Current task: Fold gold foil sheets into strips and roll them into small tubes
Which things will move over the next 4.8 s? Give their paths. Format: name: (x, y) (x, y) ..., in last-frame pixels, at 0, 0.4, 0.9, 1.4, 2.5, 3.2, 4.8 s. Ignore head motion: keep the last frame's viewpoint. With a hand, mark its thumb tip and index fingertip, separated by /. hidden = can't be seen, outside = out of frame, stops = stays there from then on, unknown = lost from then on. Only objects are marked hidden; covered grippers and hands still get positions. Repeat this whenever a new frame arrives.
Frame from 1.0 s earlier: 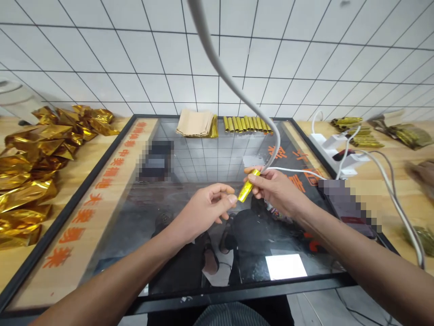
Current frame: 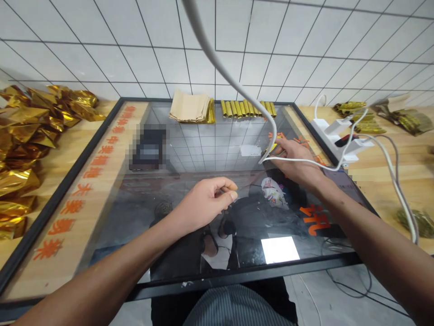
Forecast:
small gold foil tube: (273, 149) (274, 147) (228, 166) (229, 171) (229, 173) stops
left hand: (238, 196)/(238, 197) (238, 197)/(238, 198) (225, 179)/(226, 166) (221, 177)/(226, 174) (222, 176)/(232, 174) (222, 177)/(231, 177) (225, 179)/(234, 177)
right hand: (273, 157)/(266, 146) (274, 150)/(267, 147) (229, 173)/(227, 167) (227, 179)/(216, 172) (230, 179)/(218, 174) (229, 181)/(217, 169) (228, 180)/(227, 178)

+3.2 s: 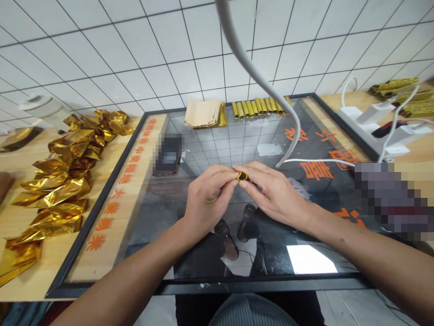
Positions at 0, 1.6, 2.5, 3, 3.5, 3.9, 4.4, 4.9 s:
small gold foil tube: (241, 177) (243, 176) (239, 183) (233, 188) (233, 179) (242, 185) (241, 191) (243, 193)
left hand: (234, 179)/(243, 179) (237, 181)/(246, 179) (233, 182)/(238, 188) (218, 186)/(214, 199) (212, 180)/(211, 191) (224, 190)/(223, 197) (224, 193)/(224, 201) (226, 196)/(222, 206)
right hand: (241, 182)/(228, 171) (241, 181)/(240, 180) (239, 187)/(236, 188) (235, 191)/(232, 190) (235, 193)/(227, 172) (245, 188)/(227, 176) (243, 195)/(228, 193) (234, 202)/(226, 189)

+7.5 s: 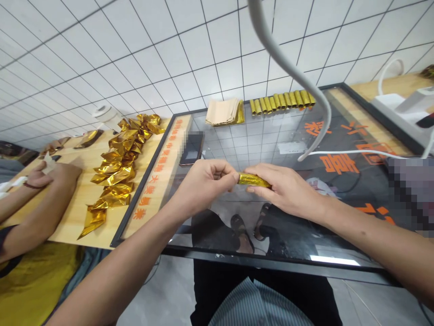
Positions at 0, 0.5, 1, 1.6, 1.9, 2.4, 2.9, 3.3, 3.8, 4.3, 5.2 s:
small gold foil tube: (254, 180) (258, 177) (255, 173) (252, 178) (246, 173) (246, 173) (252, 174) (252, 173) (251, 171) (253, 171) (252, 177)
left hand: (239, 176)/(235, 185) (243, 180)/(243, 177) (241, 181)/(233, 183) (252, 180)/(240, 166) (246, 177)/(236, 170) (245, 180)/(246, 172) (250, 179)/(254, 176) (245, 179)/(246, 174) (240, 177)/(240, 175) (246, 182)/(247, 183) (246, 178)/(251, 181)
right hand: (248, 188)/(242, 178) (247, 186)/(254, 187) (249, 181)/(248, 175) (254, 182)/(248, 185) (250, 185)/(245, 168) (253, 177)/(248, 167) (252, 177)/(248, 174) (253, 174)/(252, 174) (254, 173)/(254, 168) (253, 177)/(252, 161) (249, 182)/(240, 172)

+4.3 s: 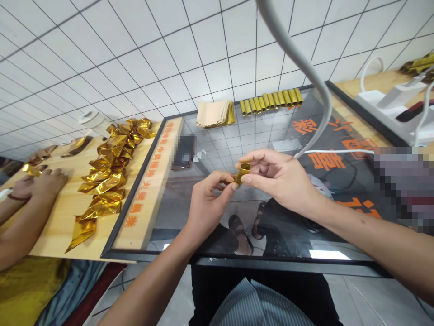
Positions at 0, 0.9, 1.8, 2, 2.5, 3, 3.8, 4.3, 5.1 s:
small gold foil tube: (242, 172) (240, 178) (235, 184) (234, 182) (235, 173) (237, 178) (241, 180) (241, 178) (240, 174)
left hand: (236, 183)/(237, 184) (234, 180)/(239, 183) (234, 180)/(236, 187) (230, 177)/(232, 184) (230, 174)/(223, 169) (234, 179)/(226, 174) (232, 182)/(228, 185) (233, 181)/(230, 172) (234, 180)/(234, 173)
right hand: (241, 178)/(240, 162) (237, 184)/(229, 174) (240, 178)/(236, 181) (238, 181)/(234, 177) (238, 183)/(226, 169) (236, 190)/(222, 173) (237, 189)/(222, 180) (239, 183)/(226, 170) (239, 179)/(235, 170)

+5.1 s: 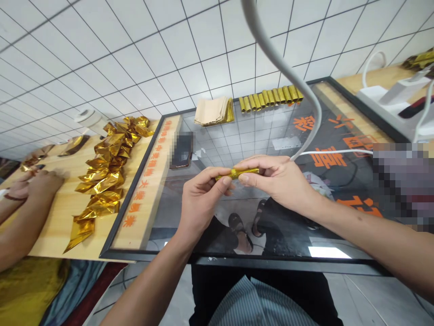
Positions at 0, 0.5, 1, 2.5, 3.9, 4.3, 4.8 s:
small gold foil tube: (239, 173) (236, 172) (235, 169) (241, 179) (245, 184) (244, 181) (244, 175)
left hand: (233, 179)/(233, 172) (230, 177)/(228, 171) (228, 176)/(225, 169) (236, 184)/(240, 178) (238, 182)/(233, 188) (239, 180)/(232, 173) (237, 182)/(230, 169)
right hand: (238, 178)/(234, 169) (239, 174)/(235, 166) (240, 171)/(237, 161) (239, 186)/(235, 185) (242, 186)/(232, 183) (243, 185)/(231, 180) (240, 179)/(236, 174)

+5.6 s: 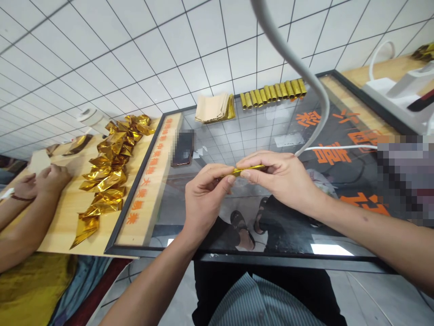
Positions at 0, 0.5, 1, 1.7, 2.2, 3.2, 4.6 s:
small gold foil tube: (244, 170) (237, 168) (234, 169) (231, 170) (235, 172) (231, 168) (316, 87)
left hand: (237, 177)/(236, 170) (229, 175)/(228, 168) (235, 179)/(227, 160) (230, 173)/(226, 166) (225, 168)/(229, 169) (212, 160)/(221, 161) (227, 170)/(235, 171)
right hand: (240, 173)/(238, 170) (243, 166)/(238, 160) (244, 160)/(237, 158) (238, 174)/(235, 158) (239, 183)/(233, 159) (242, 164)/(241, 162) (327, 76)/(328, 81)

